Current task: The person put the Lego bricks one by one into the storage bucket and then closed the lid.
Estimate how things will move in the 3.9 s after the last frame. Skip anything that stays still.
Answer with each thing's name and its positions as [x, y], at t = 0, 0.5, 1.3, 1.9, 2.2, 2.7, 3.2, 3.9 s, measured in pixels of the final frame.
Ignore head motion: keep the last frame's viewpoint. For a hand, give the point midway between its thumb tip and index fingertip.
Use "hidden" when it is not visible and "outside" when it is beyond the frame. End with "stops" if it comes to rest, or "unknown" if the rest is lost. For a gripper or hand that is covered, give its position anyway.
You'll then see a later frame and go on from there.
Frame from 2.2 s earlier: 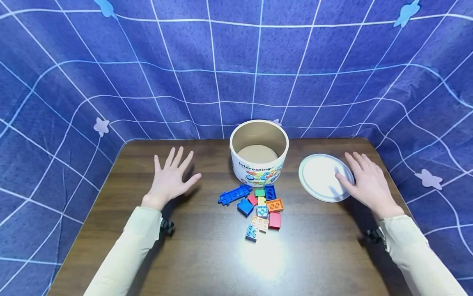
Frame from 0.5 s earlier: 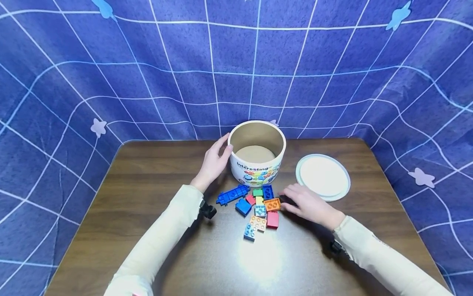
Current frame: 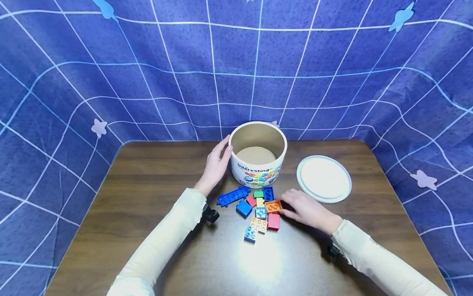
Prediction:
orange Lego brick: [273, 206] [276, 206] [287, 194] [288, 183] [285, 175] [279, 156] [270, 144] [257, 136]
right hand: [272, 206] [275, 206] [286, 195] [288, 184] [286, 176] [281, 158] [271, 145] [258, 136]

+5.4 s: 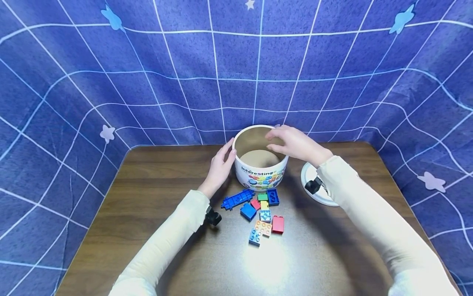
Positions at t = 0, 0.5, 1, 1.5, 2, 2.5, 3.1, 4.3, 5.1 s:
dark blue Lego brick: [273, 197] [273, 197] [273, 197] [273, 197] [273, 197] [273, 197] [273, 197] [280, 199] [284, 193]
right hand: [262, 143] [270, 154] [277, 167] [280, 181] [277, 191] [273, 195] [269, 197] [276, 197] [280, 194]

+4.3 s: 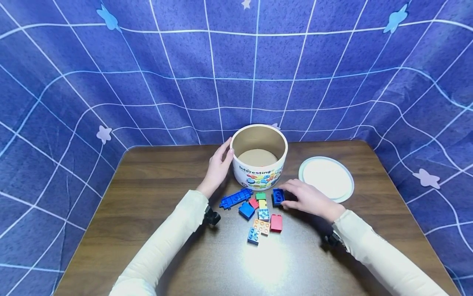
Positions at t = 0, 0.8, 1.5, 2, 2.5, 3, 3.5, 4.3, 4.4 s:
dark blue Lego brick: [278, 197] [282, 192] [277, 179] [273, 164] [270, 148] [264, 139] [262, 138] [256, 161] [256, 161]
right hand: [274, 196] [278, 193] [275, 178] [270, 164] [267, 148] [260, 139] [258, 138] [261, 140] [262, 140]

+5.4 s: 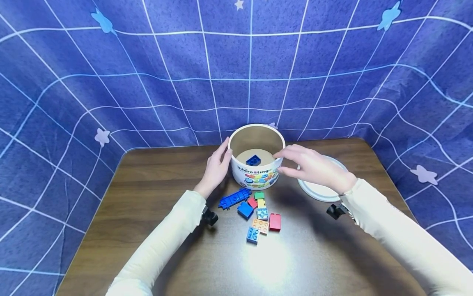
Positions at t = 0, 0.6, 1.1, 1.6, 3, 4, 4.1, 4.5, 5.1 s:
red square Lego brick: [275, 221] [275, 221] [275, 221] [275, 221] [280, 215] [283, 189] [284, 187] [281, 175] [275, 161]
right hand: [271, 165] [277, 184] [274, 202] [270, 216] [275, 215] [279, 191] [279, 188] [276, 176] [270, 162]

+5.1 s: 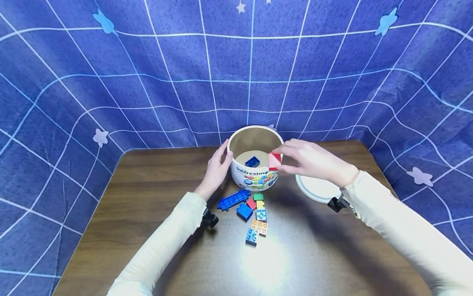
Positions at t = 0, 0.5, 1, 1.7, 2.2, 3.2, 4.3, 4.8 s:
red square Lego brick: [275, 162] [271, 151] [268, 145] [262, 143] [261, 150] [270, 163] stops
right hand: [270, 163] [267, 152] [265, 145] [257, 142] [256, 143] [266, 158] [264, 193] [262, 209]

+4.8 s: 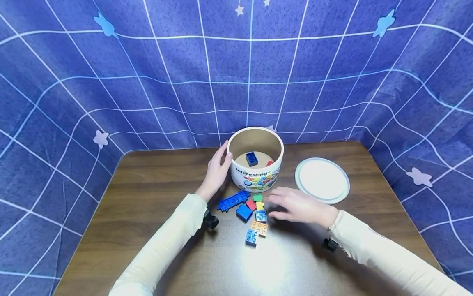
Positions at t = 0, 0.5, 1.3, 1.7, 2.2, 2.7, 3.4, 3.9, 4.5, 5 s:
light blue square Lego brick: [261, 216] [261, 216] [262, 218] [264, 217] [267, 215] [269, 215] [271, 210] [272, 198] [271, 180] [267, 162]
right hand: [262, 209] [260, 221] [255, 225] [258, 221] [261, 216] [266, 214] [269, 210] [270, 198] [269, 180] [265, 163]

